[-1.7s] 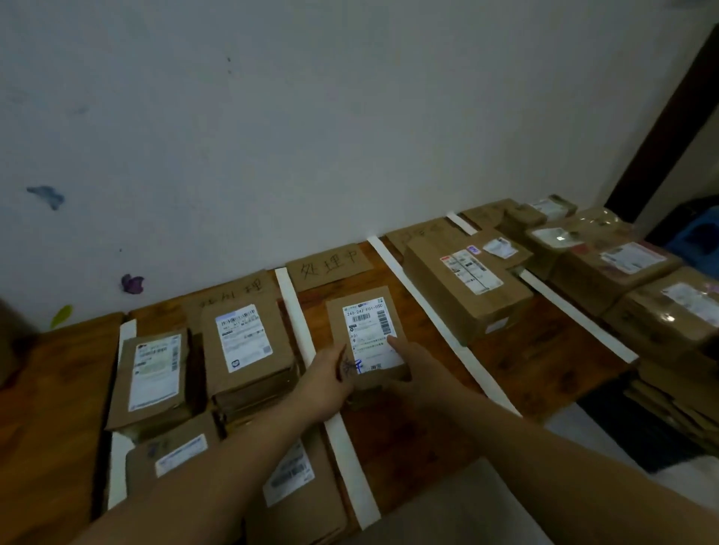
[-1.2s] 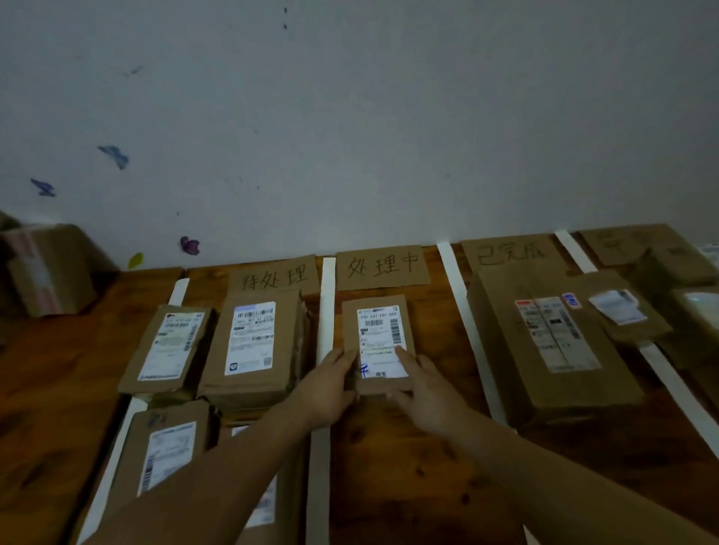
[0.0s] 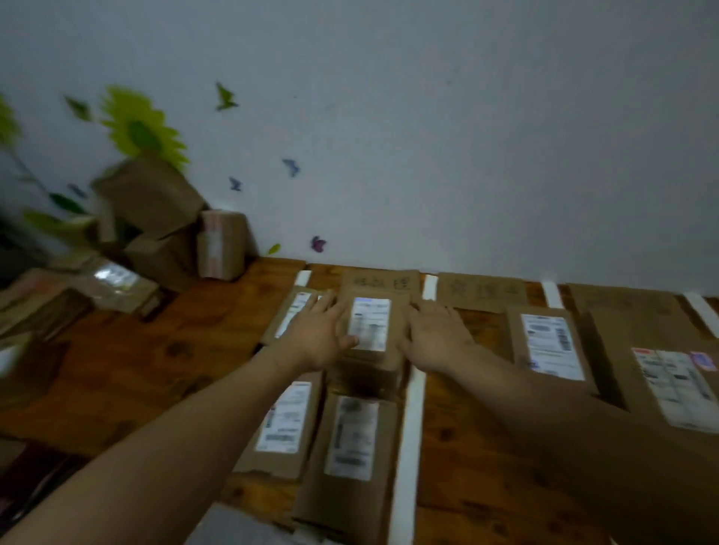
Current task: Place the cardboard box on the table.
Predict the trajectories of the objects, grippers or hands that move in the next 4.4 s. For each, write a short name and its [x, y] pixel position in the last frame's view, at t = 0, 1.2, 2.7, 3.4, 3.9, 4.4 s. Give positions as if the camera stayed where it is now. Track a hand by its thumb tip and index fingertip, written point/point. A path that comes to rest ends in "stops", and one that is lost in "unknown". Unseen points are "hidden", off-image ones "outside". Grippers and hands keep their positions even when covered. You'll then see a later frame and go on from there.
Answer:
cardboard box with handwriting and yellow-cornered label: [20, 366] outside outside [20, 534] hidden hidden
left hand: [358, 332]/[344, 289] outside outside [113, 467]/[155, 367] unknown
right hand: [393, 335]/[401, 302] [7, 358]/[36, 331] outside outside unknown

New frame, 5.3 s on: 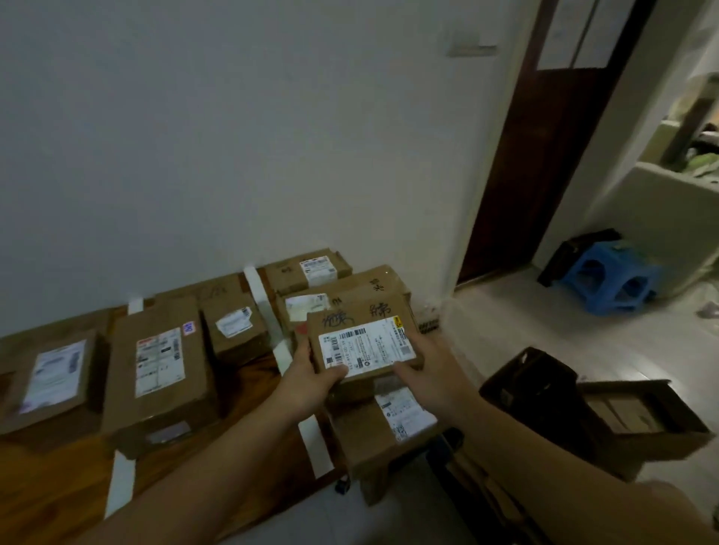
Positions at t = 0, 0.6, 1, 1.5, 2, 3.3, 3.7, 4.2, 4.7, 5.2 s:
cardboard box with handwriting and yellow-cornered label: [363, 343] [345, 325] [343, 319] [357, 312] stops
left hand: [345, 367]/[323, 333] [330, 332]/[309, 305] [326, 313]/[300, 290] [47, 395]/[11, 354] outside unknown
right hand: [393, 360]/[387, 332] [371, 321]/[371, 301] [360, 310]/[363, 284] [126, 366]/[142, 319] outside unknown

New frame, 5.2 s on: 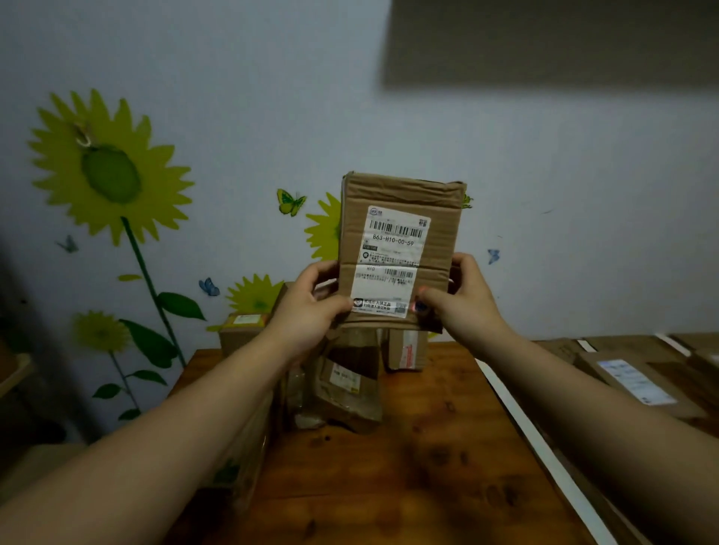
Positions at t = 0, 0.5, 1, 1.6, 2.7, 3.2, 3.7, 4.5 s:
creased cardboard box with white label and red-blue sticker: [399, 251] [492, 326] outside outside outside outside outside outside
left hand: [350, 301]/[345, 264] [465, 352]/[468, 340] outside outside outside outside outside outside
right hand: [418, 288]/[433, 259] [529, 359]/[541, 328] outside outside outside outside outside outside

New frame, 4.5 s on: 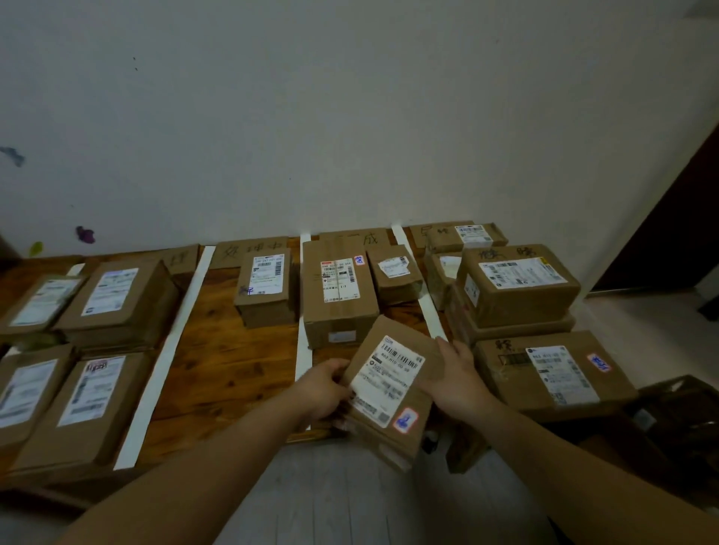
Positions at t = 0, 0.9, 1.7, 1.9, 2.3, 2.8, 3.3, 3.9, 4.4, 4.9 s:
creased cardboard box with white label and red-blue sticker: [390, 385] [384, 387] [360, 371] [360, 375] [367, 384] [347, 379] [351, 383] stops
left hand: [355, 388]/[357, 363] [340, 379]/[347, 362] [329, 379]/[322, 342] [335, 390]/[318, 336] [335, 392]/[333, 358] [329, 402]/[322, 357] [120, 370]/[98, 338] outside outside outside
right hand: [408, 373]/[425, 337] [414, 367]/[416, 351] [396, 386]/[391, 352] [395, 381]/[390, 351] [387, 377]/[397, 346] [358, 396]/[357, 356] [189, 352]/[205, 320] outside outside outside

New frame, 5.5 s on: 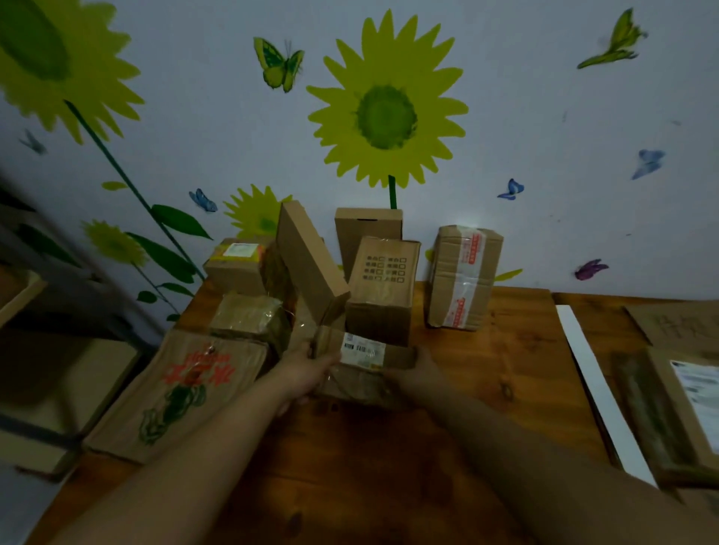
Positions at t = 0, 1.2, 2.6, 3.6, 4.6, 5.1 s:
small clear-taped cardboard box with white label: [364, 366] outside hidden hidden hidden hidden
left hand: [340, 347]/[319, 338] outside unknown
right hand: [382, 372]/[404, 347] outside unknown

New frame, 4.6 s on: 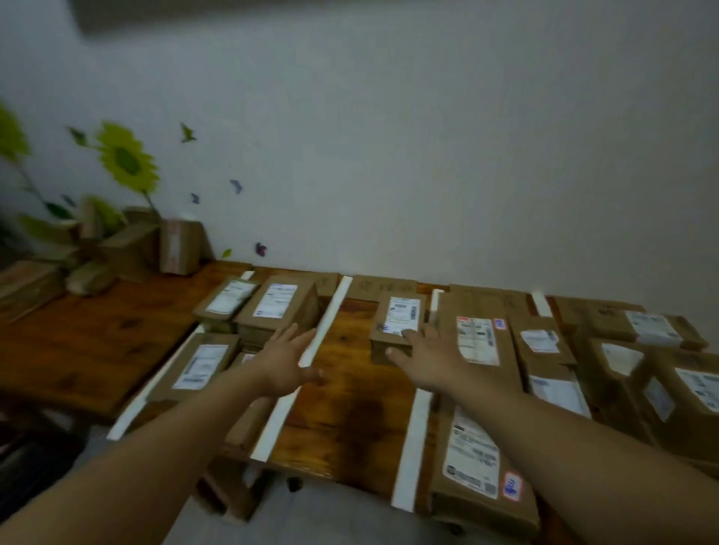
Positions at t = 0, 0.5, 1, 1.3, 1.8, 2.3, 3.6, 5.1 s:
cardboard box with red-and-white tape: [181, 246] [181, 246] [181, 246] [181, 246] [181, 246] [180, 248] [84, 233] [322, 377]
left hand: [324, 369]/[313, 323] [90, 328]/[83, 291] [51, 284]/[43, 260] [38, 257]/[32, 236] [45, 228]/[54, 211] [147, 214]/[154, 205] outside/[8, 212] [273, 363]/[311, 341]
right hand: [385, 346]/[400, 327] [172, 307]/[203, 286] [117, 259]/[144, 249] [96, 242]/[121, 232] [101, 227]/[125, 218] [161, 222]/[183, 210] [20, 230]/[45, 212] [212, 386]/[228, 357]

